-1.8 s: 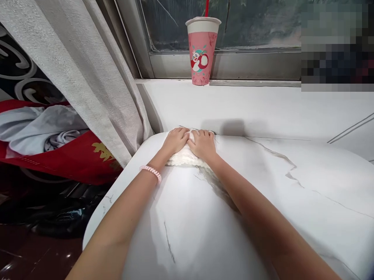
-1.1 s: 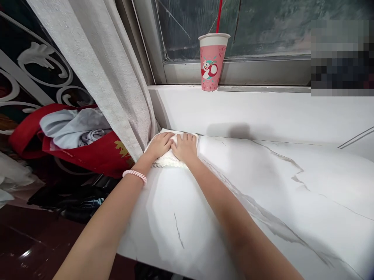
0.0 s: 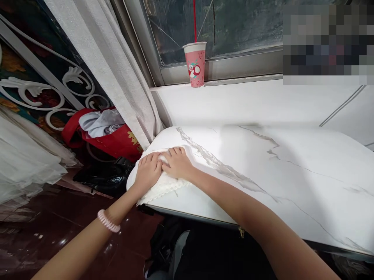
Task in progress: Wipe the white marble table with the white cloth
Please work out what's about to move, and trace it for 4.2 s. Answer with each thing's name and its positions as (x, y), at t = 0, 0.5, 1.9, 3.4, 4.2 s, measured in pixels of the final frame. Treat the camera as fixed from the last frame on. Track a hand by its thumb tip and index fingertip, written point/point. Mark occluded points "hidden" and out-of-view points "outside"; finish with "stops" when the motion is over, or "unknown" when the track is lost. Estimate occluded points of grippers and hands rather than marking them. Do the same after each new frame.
white cloth: (162, 175) (187, 140) (204, 169) (227, 137) (249, 164)
left hand: (159, 160)/(162, 155) (184, 129)/(187, 127) (199, 156)/(201, 150) (225, 125)/(225, 125) (251, 154)/(250, 146)
right hand: (162, 162)/(163, 154) (187, 131)/(188, 127) (204, 160)/(205, 152) (230, 128)/(227, 124) (256, 154)/(251, 145)

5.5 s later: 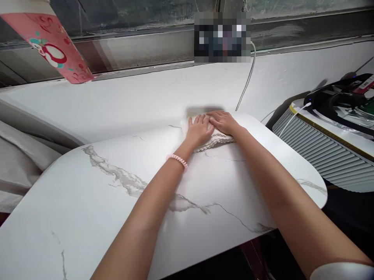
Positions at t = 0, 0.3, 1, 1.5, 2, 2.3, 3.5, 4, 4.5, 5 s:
white cloth: (210, 132) (230, 134) (242, 197) (206, 182) (185, 139) (181, 137) (161, 216) (151, 152) (137, 148) (128, 187)
left hand: (212, 125)/(209, 117) (236, 130)/(230, 120) (256, 197)/(244, 171) (217, 174)/(212, 156) (180, 127)/(183, 123) (175, 126)/(178, 122) (159, 196)/(164, 175) (145, 140)/(151, 132) (133, 137)/(139, 130) (125, 175)/(130, 160)
right hand: (210, 119)/(206, 115) (232, 121)/(227, 117) (245, 179)/(237, 163) (212, 163)/(207, 154) (185, 126)/(183, 120) (181, 125)/(179, 120) (160, 194)/(160, 172) (151, 138)/(150, 133) (138, 135)/(139, 133) (129, 175)/(126, 163)

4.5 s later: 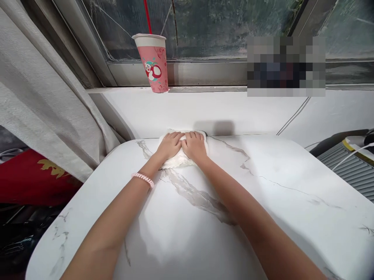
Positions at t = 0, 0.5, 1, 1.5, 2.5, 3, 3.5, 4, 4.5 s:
white cloth: (181, 151) (176, 185) (137, 248) (153, 168) (129, 160) (101, 225) (132, 239) (136, 171) (149, 153)
left hand: (182, 141)/(185, 135) (176, 173)/(178, 160) (140, 226)/(150, 198) (153, 157)/(159, 150) (129, 149)/(134, 144) unknown
right hand: (186, 140)/(185, 138) (181, 174)/(178, 163) (136, 249)/(138, 212) (152, 163)/(152, 154) (128, 154)/(130, 146) (86, 236)/(100, 211) (128, 262)/(131, 226) (136, 164)/(136, 158) (149, 147)/(148, 143)

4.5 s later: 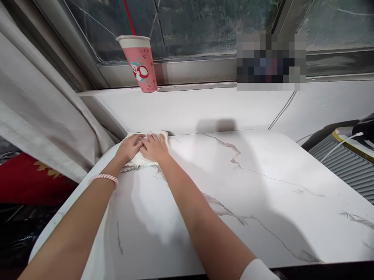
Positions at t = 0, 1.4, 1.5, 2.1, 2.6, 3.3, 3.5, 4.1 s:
white cloth: (142, 152) (207, 233) (211, 222) (207, 149) (241, 148) (288, 215) (286, 217) (229, 187)
left hand: (142, 142)/(145, 137) (214, 236)/(227, 208) (216, 211)/(222, 183) (207, 138)/(205, 133) (246, 141)/(242, 132) (310, 217)/(291, 189) (307, 222)/(289, 190) (239, 181)/(236, 164)
right hand: (141, 146)/(141, 142) (214, 224)/(202, 198) (217, 201)/(207, 185) (210, 136)/(206, 134) (247, 137)/(241, 134) (296, 200)/(285, 184) (291, 199)/(281, 187) (235, 169)/(228, 163)

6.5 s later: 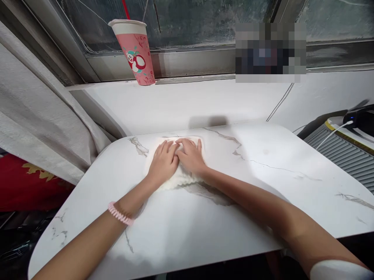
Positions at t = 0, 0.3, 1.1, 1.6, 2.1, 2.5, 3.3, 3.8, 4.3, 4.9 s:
white cloth: (175, 163) (173, 144) (137, 189) (81, 248) (117, 164) (125, 151) (96, 210) (137, 224) (162, 151) (171, 143)
left hand: (175, 155)/(178, 146) (172, 135)/(176, 129) (134, 187)/(136, 169) (81, 230)/(91, 202) (117, 154)/(125, 146) (125, 143)/(131, 136) (100, 198)/(111, 180) (131, 210)/(141, 187) (159, 142)/(163, 137) (168, 135)/(170, 130)
right hand: (179, 150)/(173, 146) (174, 132)/(170, 131) (133, 178)/(132, 168) (80, 235)/(62, 226) (123, 154)/(111, 153) (132, 142)/(120, 141) (106, 202)/(90, 209) (138, 230)/(121, 227) (162, 148)/(155, 146) (176, 137)/(169, 132)

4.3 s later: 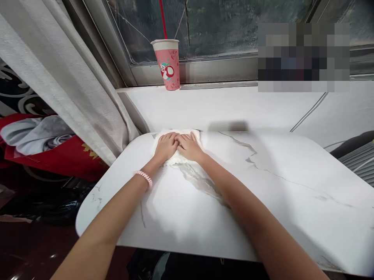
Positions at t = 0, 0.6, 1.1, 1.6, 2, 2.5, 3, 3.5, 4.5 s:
white cloth: (178, 148) (187, 142) (191, 159) (197, 206) (202, 211) (206, 214) (204, 213) (210, 203) (225, 145)
left hand: (177, 140)/(180, 136) (185, 135)/(187, 130) (192, 152)/(193, 144) (205, 193)/(199, 174) (211, 204)/(208, 182) (211, 204)/(209, 180) (209, 202)/(211, 180) (213, 186)/(214, 170) (228, 134)/(228, 130)
right hand: (179, 145)/(173, 143) (192, 137)/(186, 132) (198, 155)/(192, 148) (210, 199)/(199, 184) (220, 204)/(205, 189) unknown

